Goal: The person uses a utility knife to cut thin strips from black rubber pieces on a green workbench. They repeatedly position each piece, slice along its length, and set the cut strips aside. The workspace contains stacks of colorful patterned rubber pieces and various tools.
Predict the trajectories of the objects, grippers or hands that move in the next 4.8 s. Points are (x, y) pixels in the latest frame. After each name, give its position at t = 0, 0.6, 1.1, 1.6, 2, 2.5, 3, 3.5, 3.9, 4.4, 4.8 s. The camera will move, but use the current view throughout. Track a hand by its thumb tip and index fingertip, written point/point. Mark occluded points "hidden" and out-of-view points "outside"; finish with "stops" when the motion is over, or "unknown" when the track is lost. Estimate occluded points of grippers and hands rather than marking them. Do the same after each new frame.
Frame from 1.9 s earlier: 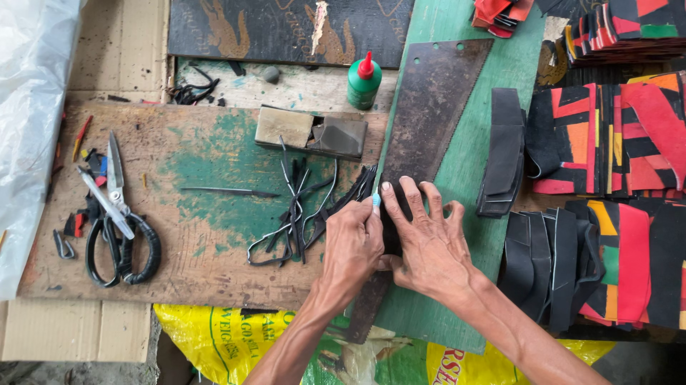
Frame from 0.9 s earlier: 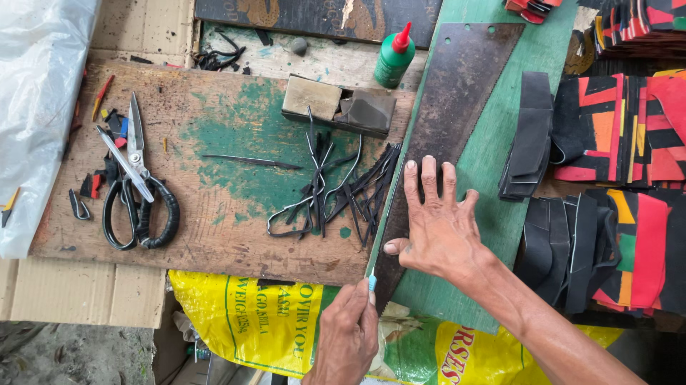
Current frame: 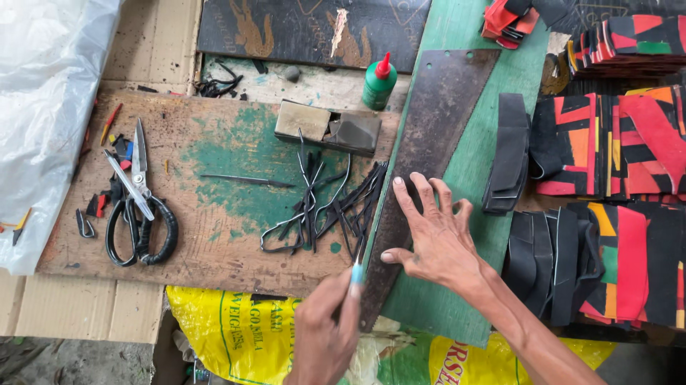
light blue utility knife: (357, 276) (388, 190) (386, 192) (381, 222) (372, 272) (358, 295) (386, 194) (387, 192) (387, 199) (370, 266) (338, 289)
left hand: (353, 286)/(357, 267) (386, 195)/(388, 191) (386, 196)/(389, 195) (377, 233)/(381, 232) (369, 288)/(373, 282) (354, 303)/(354, 286) (385, 199)/(387, 197) (386, 197)/(388, 197) (385, 210)/(386, 213) (362, 278)/(363, 275) (357, 292)/(337, 266)
right hand: (384, 260)/(399, 181) (393, 253)/(401, 181) (392, 252)/(400, 181) (390, 252)/(400, 180) (386, 259)/(403, 175) (385, 259)/(403, 178) (396, 254)/(400, 179) (402, 253)/(400, 179) (399, 253)/(402, 178) (390, 250)/(401, 178) (389, 251)/(404, 177)

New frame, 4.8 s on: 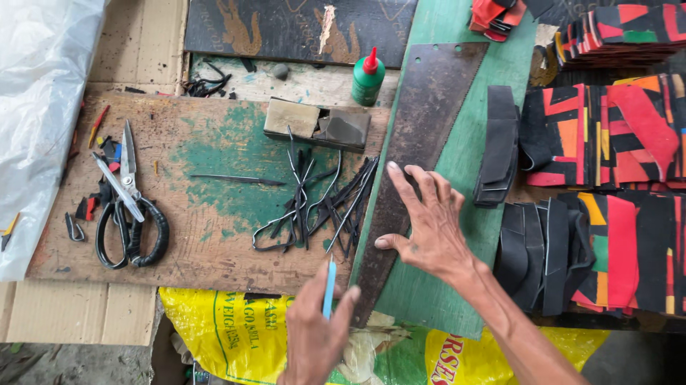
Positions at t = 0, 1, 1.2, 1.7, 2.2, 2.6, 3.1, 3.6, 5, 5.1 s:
light blue utility knife: (329, 287) (296, 281) (338, 295) (341, 188) (349, 146) (342, 152) (342, 173) (329, 302) (310, 273) (331, 287)
rusty saw blade: (414, 155) (398, 144) (414, 152) (423, 146) (423, 146) (423, 146) (423, 146) (421, 142) (408, 146) (415, 149)
black rubber piece: hidden (482, 254) (574, 263) stops
black rubber piece: (498, 139) (498, 139) (498, 139) (498, 139) (498, 139) (517, 132) (512, 131) (507, 136) (389, 236) (388, 232)
black rubber piece: hidden hidden hidden hidden hidden hidden hidden (489, 111) (490, 137) (490, 137)
left hand: (348, 289)/(328, 263) (314, 285)/(298, 257) (349, 299)/(341, 272) (341, 172)/(352, 192) (348, 159)/(346, 158) (344, 144)/(352, 171) (340, 159)/(350, 164) (355, 300)/(335, 285) (332, 276)/(338, 279) (351, 290)/(356, 292)
right hand: (380, 248)/(394, 173) (478, 257)/(494, 237) (572, 262)/(598, 247) (579, 260)/(612, 244) (545, 127)/(565, 102) (507, 125)/(529, 86) (503, 136)/(538, 90) (517, 148)/(535, 122) (384, 274)/(399, 229) (396, 272)/(415, 226)

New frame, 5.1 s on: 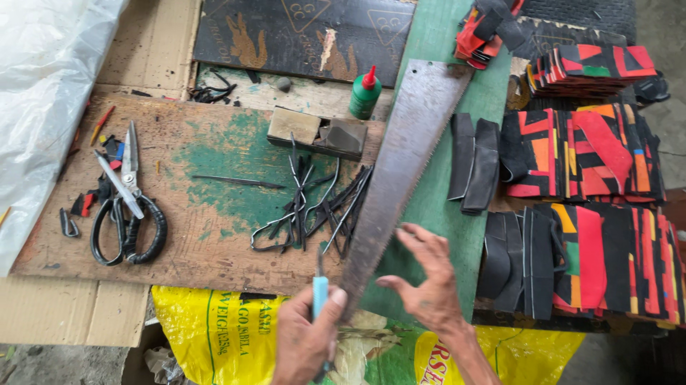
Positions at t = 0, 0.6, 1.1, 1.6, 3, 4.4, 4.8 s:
light blue utility knife: (319, 295) (336, 311) (333, 311) (333, 308) (333, 312) (334, 310) (319, 266)
rusty saw blade: (397, 166) (410, 168) (409, 167) (409, 168) (411, 171) (411, 170) (410, 165)
black rubber piece: (374, 241) (370, 222) hidden hidden hidden hidden hidden
left hand: (339, 297)/(343, 300) (356, 308)/(359, 318) (355, 305)/(357, 322) (355, 304)/(356, 323) (355, 309)/(357, 322) (356, 307)/(356, 323) (326, 271)/(324, 256)
right hand: (382, 278)/(400, 233) (395, 217)/(402, 191) (393, 218)/(399, 190) (393, 217)/(398, 190) (394, 214)/(399, 194) (374, 256)/(393, 182) (372, 256)/(394, 183)

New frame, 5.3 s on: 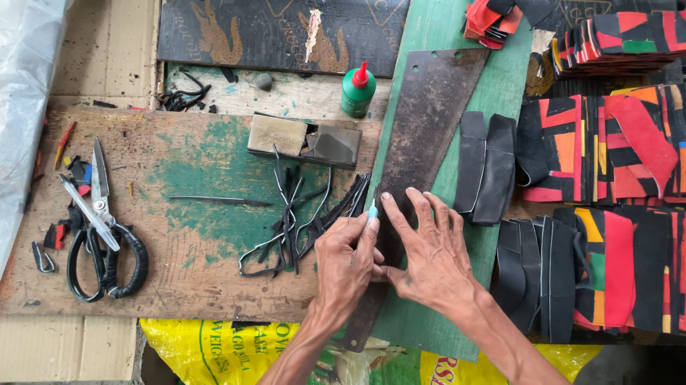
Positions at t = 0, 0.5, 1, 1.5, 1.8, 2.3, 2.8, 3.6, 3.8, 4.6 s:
light blue utility knife: (372, 214) (374, 208) (374, 210) (367, 244) (365, 256) (353, 325) (361, 226) (374, 212) (372, 221) (359, 296)
left hand: (376, 224)/(379, 216) (373, 214)/(373, 218) (372, 222)/(375, 223) (366, 257)/(368, 257) (365, 268)/(368, 265) (354, 345)/(352, 328) (360, 241)/(367, 231) (371, 223)/(375, 222) (370, 233)/(372, 235) (358, 315)/(361, 302)
right hand: (387, 273)/(384, 195) (380, 277)/(386, 195) (386, 275)/(382, 192) (382, 276)/(383, 193) (382, 279)/(384, 194) (373, 283)/(386, 194) (380, 275)/(383, 195) (389, 270)/(382, 190) (387, 273)/(382, 191) (375, 279)/(387, 188)

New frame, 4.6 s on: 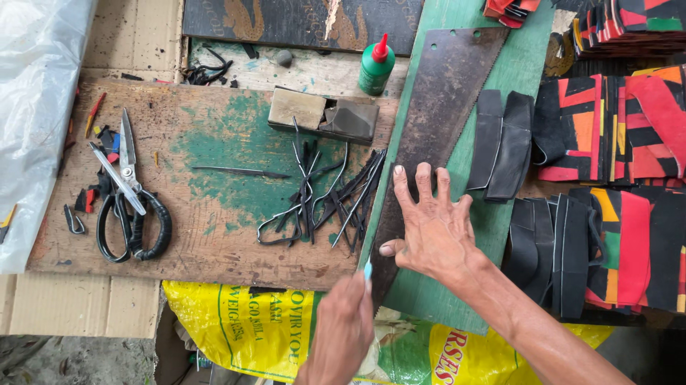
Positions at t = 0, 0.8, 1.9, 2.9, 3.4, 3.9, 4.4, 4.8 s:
light blue utility knife: (368, 271) (375, 205) (382, 198) (362, 284) (334, 254) (382, 191) (383, 186) (382, 197)
left hand: (366, 289)/(369, 276) (373, 217)/(375, 212) (381, 208)/(381, 212) (359, 310)/(359, 294) (333, 267)/(335, 254) (381, 200)/(382, 200) (385, 200)/(383, 207) (381, 218)/(379, 221)
right hand: (384, 255)/(399, 167) (386, 253)/(395, 170) (396, 247)/(395, 170) (381, 256)/(381, 177) (383, 257)/(380, 179) (390, 247)/(397, 173) (396, 244)/(399, 173) (398, 242)/(399, 173)

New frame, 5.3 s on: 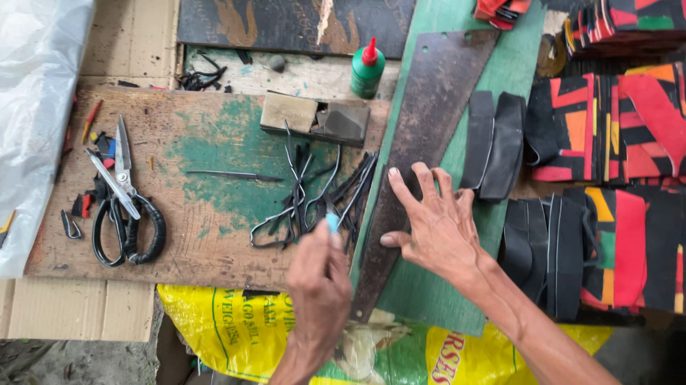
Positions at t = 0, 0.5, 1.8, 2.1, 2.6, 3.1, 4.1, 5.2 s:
light blue utility knife: (332, 222) (358, 203) (378, 184) (380, 181) (352, 184) (345, 292) (322, 287) (348, 140)
rusty saw blade: (418, 145) (418, 145) (418, 145) (418, 145) (418, 145) (418, 145) (410, 143) (429, 132)
black rubber piece: hidden hidden hidden hidden hidden hidden (576, 263) (596, 273)
left hand: (340, 237)/(339, 233) (357, 212)/(349, 182) (377, 192)/(380, 201) (380, 189)/(377, 197) (360, 195)/(354, 181) (362, 301)/(349, 290) (337, 292)/(328, 280) (345, 155)/(340, 152)
right hand: (385, 238)/(395, 170) (385, 238)/(396, 168) (389, 238)/(395, 166) (391, 239)/(396, 166) (387, 238)/(398, 167) (394, 226)/(420, 173) (582, 225)/(607, 200) (551, 140)/(564, 115)

